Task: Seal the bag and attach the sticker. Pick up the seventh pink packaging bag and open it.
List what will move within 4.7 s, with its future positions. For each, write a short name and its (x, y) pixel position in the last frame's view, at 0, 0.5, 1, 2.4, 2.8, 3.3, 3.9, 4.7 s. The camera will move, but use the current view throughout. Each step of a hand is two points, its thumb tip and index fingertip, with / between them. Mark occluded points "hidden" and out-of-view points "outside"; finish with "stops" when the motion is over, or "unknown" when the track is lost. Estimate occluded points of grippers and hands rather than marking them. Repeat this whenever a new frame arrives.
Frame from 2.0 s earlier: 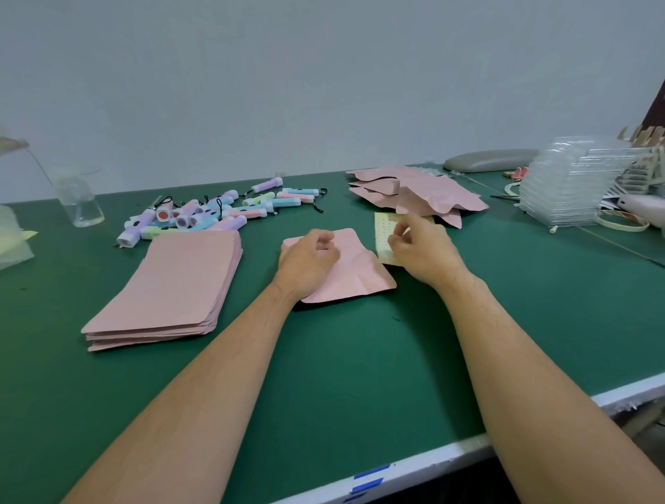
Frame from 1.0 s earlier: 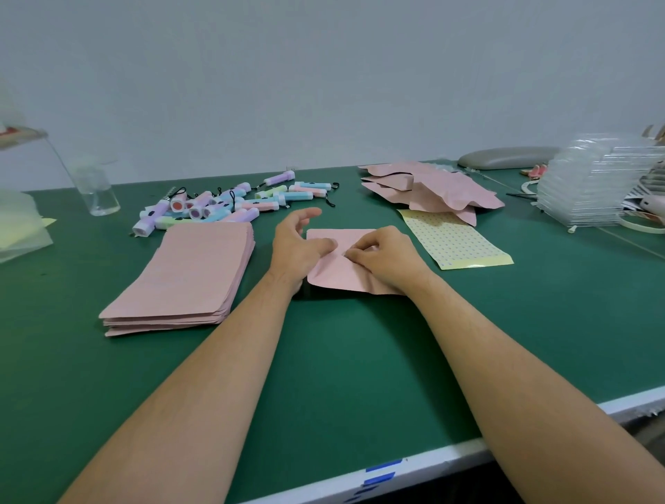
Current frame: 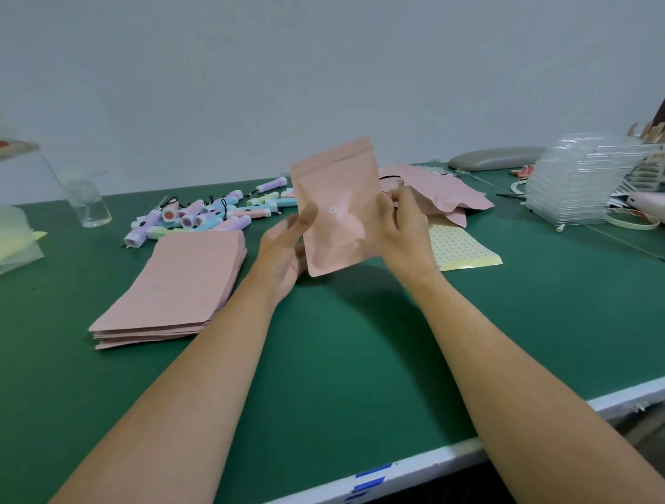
pink pouch with sticker: (339, 208) (319, 200) (421, 166) (395, 188) stops
small round sticker: (334, 210) (314, 201) hidden hidden hidden hidden hidden hidden
pink foil-lined pouch: (179, 277) (179, 277) (179, 277) (192, 274) (268, 252) (347, 195) (352, 197) (329, 193)
left hand: (325, 210)/(316, 216) (329, 214)/(327, 221) (339, 238)/(337, 231) (271, 268)/(255, 212) (330, 227)/(361, 200) (338, 222)/(334, 193) (326, 208)/(338, 235) (332, 225)/(337, 239)
right hand: (385, 196)/(385, 212) (347, 227)/(343, 233) (443, 180)/(428, 191) (343, 244)/(333, 242) (371, 191)/(338, 223) (360, 213)/(350, 214) (326, 228)/(334, 242) (341, 236)/(345, 252)

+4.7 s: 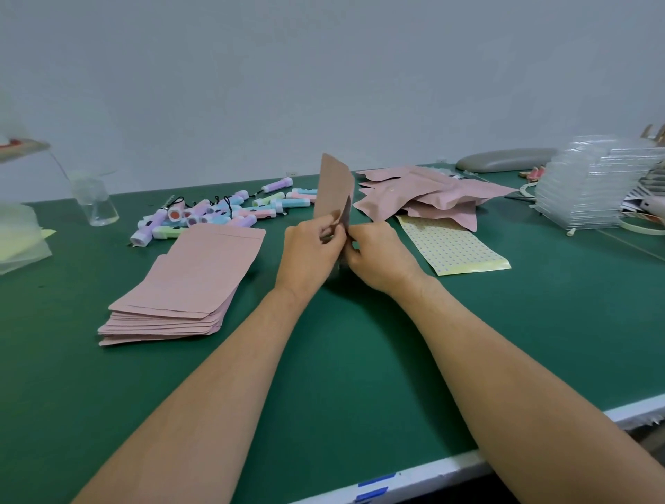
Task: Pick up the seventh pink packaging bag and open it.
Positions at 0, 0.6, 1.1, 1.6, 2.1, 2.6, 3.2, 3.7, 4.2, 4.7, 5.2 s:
pink foil-lined pouch: (335, 195) (356, 200) (341, 192) (328, 187) (329, 190) (354, 205) (351, 207) (338, 197) (328, 201) (318, 198) (333, 186)
left hand: (337, 227)/(343, 241) (328, 225)/(327, 246) (337, 218)/(337, 227) (337, 230)/(342, 233) (344, 233)/(338, 231) (343, 236)/(329, 211) (331, 234)/(328, 210) (310, 247)/(310, 207) (307, 248)/(306, 206) (313, 240)/(305, 201) (334, 235)/(329, 196)
right hand: (347, 238)/(350, 254) (348, 236)/(351, 244) (345, 223)/(355, 228) (348, 235)/(357, 255) (355, 226)/(368, 249) (347, 232)/(362, 257) (357, 229)/(360, 235) (353, 240)/(358, 252) (348, 216)/(333, 268) (340, 222)/(327, 241) (346, 222)/(330, 213)

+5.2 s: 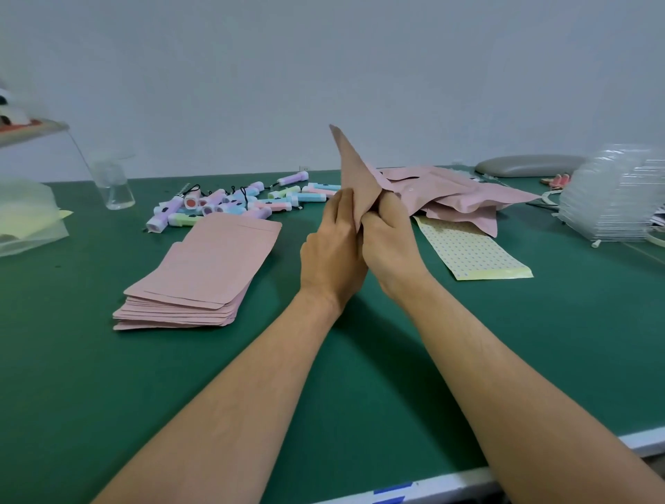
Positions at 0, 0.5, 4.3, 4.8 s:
pink foil-lined pouch: (359, 182) (372, 196) (367, 230) (284, 211)
left hand: (353, 232)/(349, 192) (359, 230)/(352, 185) (379, 220)/(377, 226) (277, 190)/(301, 195)
right hand: (366, 220)/(351, 209) (359, 224)/(345, 230) unknown

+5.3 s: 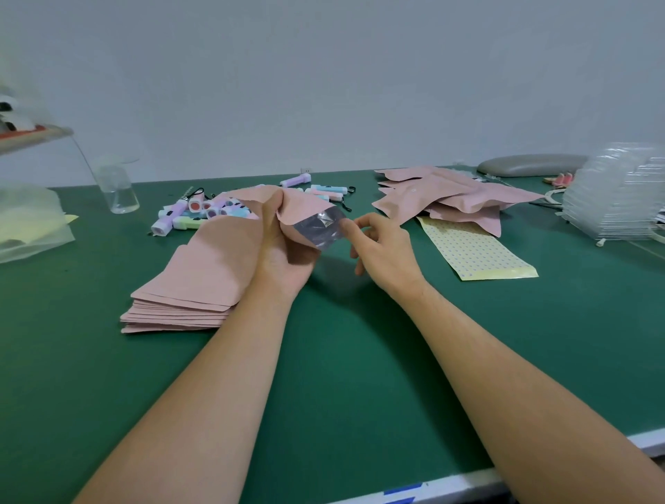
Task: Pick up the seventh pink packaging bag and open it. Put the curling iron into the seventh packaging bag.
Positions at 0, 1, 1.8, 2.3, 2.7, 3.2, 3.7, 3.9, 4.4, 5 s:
pink foil-lined pouch: (296, 213) (376, 201) (360, 214) (354, 224) (344, 243) (359, 252) stops
purple mini curling iron: (262, 216) (262, 216) (293, 183) (318, 157) (314, 207) (354, 229) (352, 232) (355, 233) (356, 232) (435, 204)
left hand: (293, 191)/(312, 196) (330, 234)/(325, 219) (275, 235)/(268, 210) (319, 157)/(322, 158) (317, 203)/(316, 202) (361, 231)/(352, 209) (367, 237)/(357, 218) (370, 241)/(358, 221) (359, 240)/(368, 221) (352, 253)/(333, 230)
right hand: (342, 217)/(349, 234) (422, 201)/(414, 230) (402, 208)/(392, 208) (394, 219)/(389, 217) (374, 259)/(374, 246) (381, 212)/(369, 203) (366, 221)/(370, 212) (368, 222)/(366, 218) (376, 213)/(369, 213) (434, 194)/(435, 205)

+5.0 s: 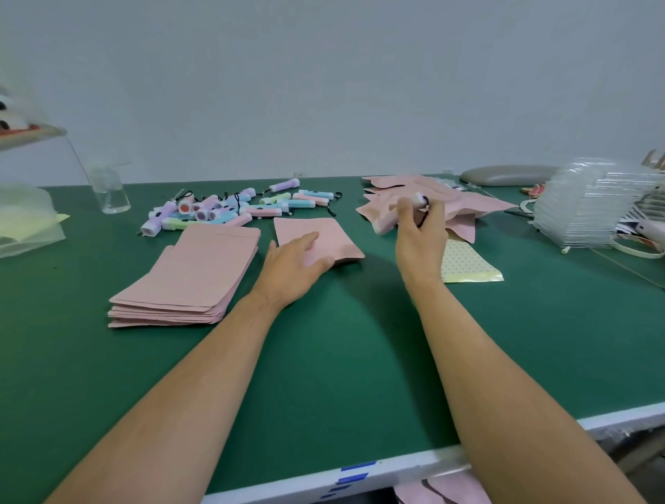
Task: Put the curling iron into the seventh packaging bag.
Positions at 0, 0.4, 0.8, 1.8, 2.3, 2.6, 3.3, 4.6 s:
pink foil-lined pouch: (318, 239) (314, 236) (322, 234) (315, 204) (316, 220) (325, 223) (347, 217) (296, 209)
purple mini curling iron: (403, 211) (393, 228) (367, 240) (355, 232) (348, 237) (351, 232) (387, 222) (369, 209)
left hand: (331, 255)/(315, 233) (329, 250)/(324, 272) (330, 243)/(332, 269) (295, 217)/(294, 204) (314, 256)/(321, 254) (313, 245)/(322, 233) (362, 260)/(337, 196) (328, 225)/(259, 170)
right hand: (407, 202)/(408, 212) (370, 238)/(383, 251) (343, 244)/(348, 255) (352, 237)/(368, 254) (349, 244)/(361, 249) (354, 240)/(366, 248) (374, 233)/(381, 244) (366, 198)/(358, 218)

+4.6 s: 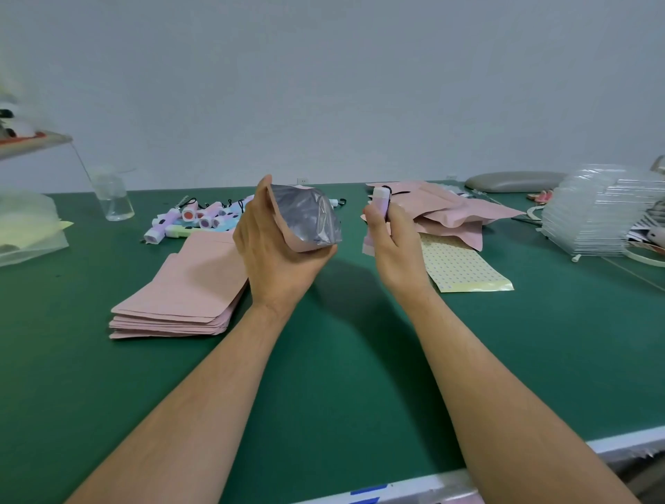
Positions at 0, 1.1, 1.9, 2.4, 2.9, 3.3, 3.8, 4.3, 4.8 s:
pink foil-lined pouch: (301, 218) (322, 220) (304, 217) (308, 216) (296, 218) (302, 221) (285, 212) (295, 214) (319, 201)
left hand: (334, 234)/(264, 179) (354, 237)/(292, 187) (328, 217)/(261, 180) (304, 216)/(265, 178) (307, 215)/(253, 180) (309, 219)/(265, 178) (330, 224)/(237, 181) (347, 241)/(243, 175) (338, 255)/(272, 174)
right hand: (372, 206)/(365, 227) (333, 226)/(313, 209) (341, 241)/(325, 190) (311, 251)/(303, 211) (319, 247)/(307, 219) (302, 266)/(294, 220) (333, 221)/(342, 213) (350, 207)/(350, 215) (383, 184)/(379, 197)

